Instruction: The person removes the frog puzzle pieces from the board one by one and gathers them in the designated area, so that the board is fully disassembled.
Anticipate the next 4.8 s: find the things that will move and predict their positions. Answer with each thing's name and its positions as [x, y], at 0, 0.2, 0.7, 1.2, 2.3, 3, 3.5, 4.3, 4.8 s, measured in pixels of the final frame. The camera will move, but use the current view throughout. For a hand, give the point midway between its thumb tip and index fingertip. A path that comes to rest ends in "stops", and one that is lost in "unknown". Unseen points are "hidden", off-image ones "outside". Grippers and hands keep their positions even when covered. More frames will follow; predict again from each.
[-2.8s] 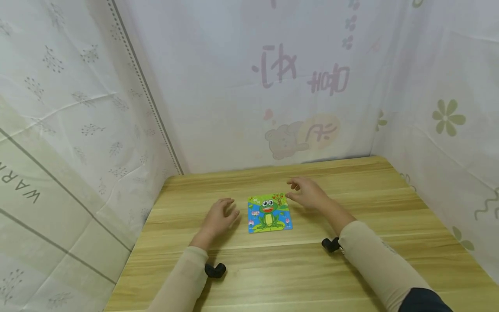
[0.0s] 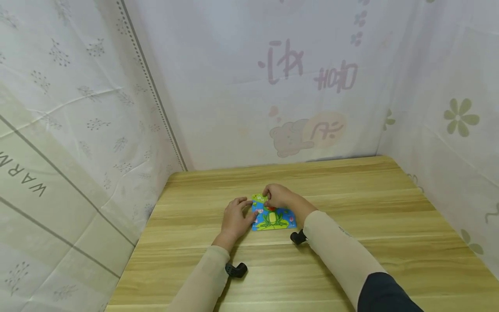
green and blue puzzle piece: [260, 201] [260, 201] [260, 201] [260, 201] [260, 201] [260, 201] [261, 201] [273, 198] [282, 197]
right hand: [258, 202] [259, 203] [258, 202] [257, 202] [257, 199] [259, 200] [260, 199] [272, 196] [282, 195]

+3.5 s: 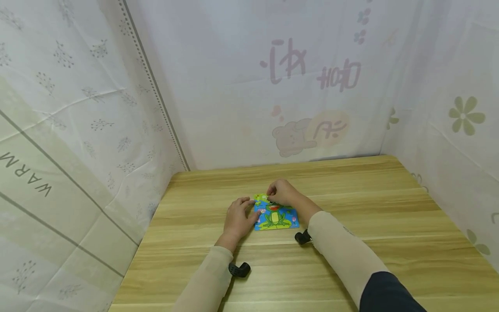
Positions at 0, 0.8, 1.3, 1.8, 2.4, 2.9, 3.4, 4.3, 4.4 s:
green and blue puzzle piece: [264, 200] [275, 198] [285, 197] [295, 196] [304, 197] [308, 196] stops
right hand: [262, 199] [274, 195] [285, 195] [294, 193] [304, 194] [307, 193] stops

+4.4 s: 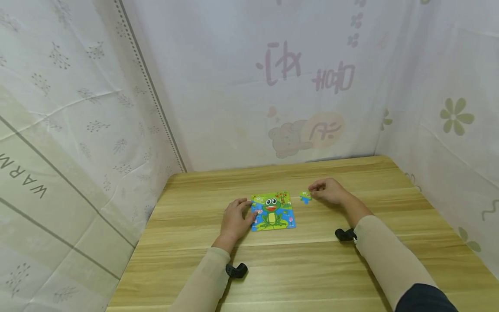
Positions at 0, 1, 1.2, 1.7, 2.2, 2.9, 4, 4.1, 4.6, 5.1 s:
right hand: [306, 193] [290, 189] [284, 189] [271, 195] [267, 200] stops

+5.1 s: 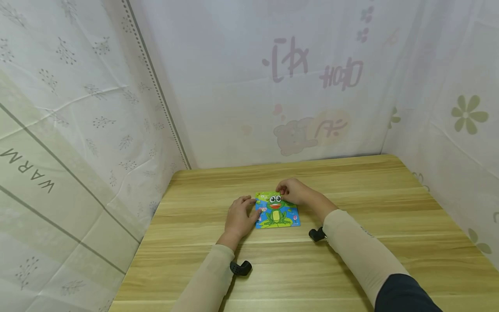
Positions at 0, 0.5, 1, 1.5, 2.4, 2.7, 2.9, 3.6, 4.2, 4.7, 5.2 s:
frog eyes puzzle piece: [274, 198] [275, 198] [274, 198] [276, 197] [284, 194] [290, 191] [294, 190] [309, 189] [321, 189] [328, 194] [329, 194]
right hand: [274, 197] [274, 195] [274, 196] [275, 196] [285, 192] [292, 190] [295, 189] [312, 189] [324, 188] [331, 191] [333, 192]

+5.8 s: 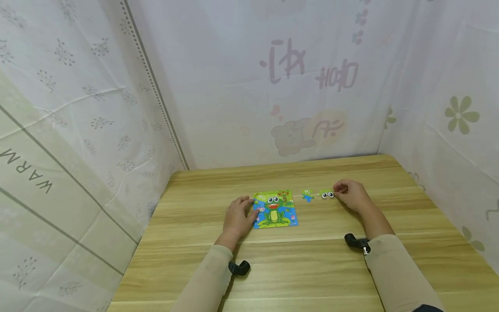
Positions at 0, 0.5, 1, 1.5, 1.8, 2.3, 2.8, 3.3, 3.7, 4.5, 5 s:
right hand: [331, 192] [331, 193] [331, 193] [327, 188] [319, 190] [308, 191] [294, 193] [286, 197] [283, 197] stops

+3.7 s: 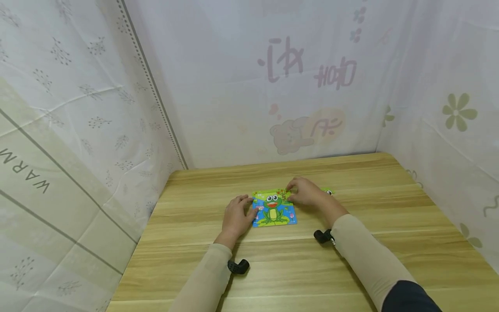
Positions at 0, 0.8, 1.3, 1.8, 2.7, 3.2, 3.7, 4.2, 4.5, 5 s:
green flowered puzzle piece: [284, 196] [284, 195] [284, 196] [283, 195] [283, 195] [283, 195] [288, 194] [297, 193] [302, 192] [312, 188]
right hand: [282, 196] [281, 199] [281, 197] [279, 197] [280, 196] [281, 195] [287, 194] [296, 192] [301, 192] [309, 189]

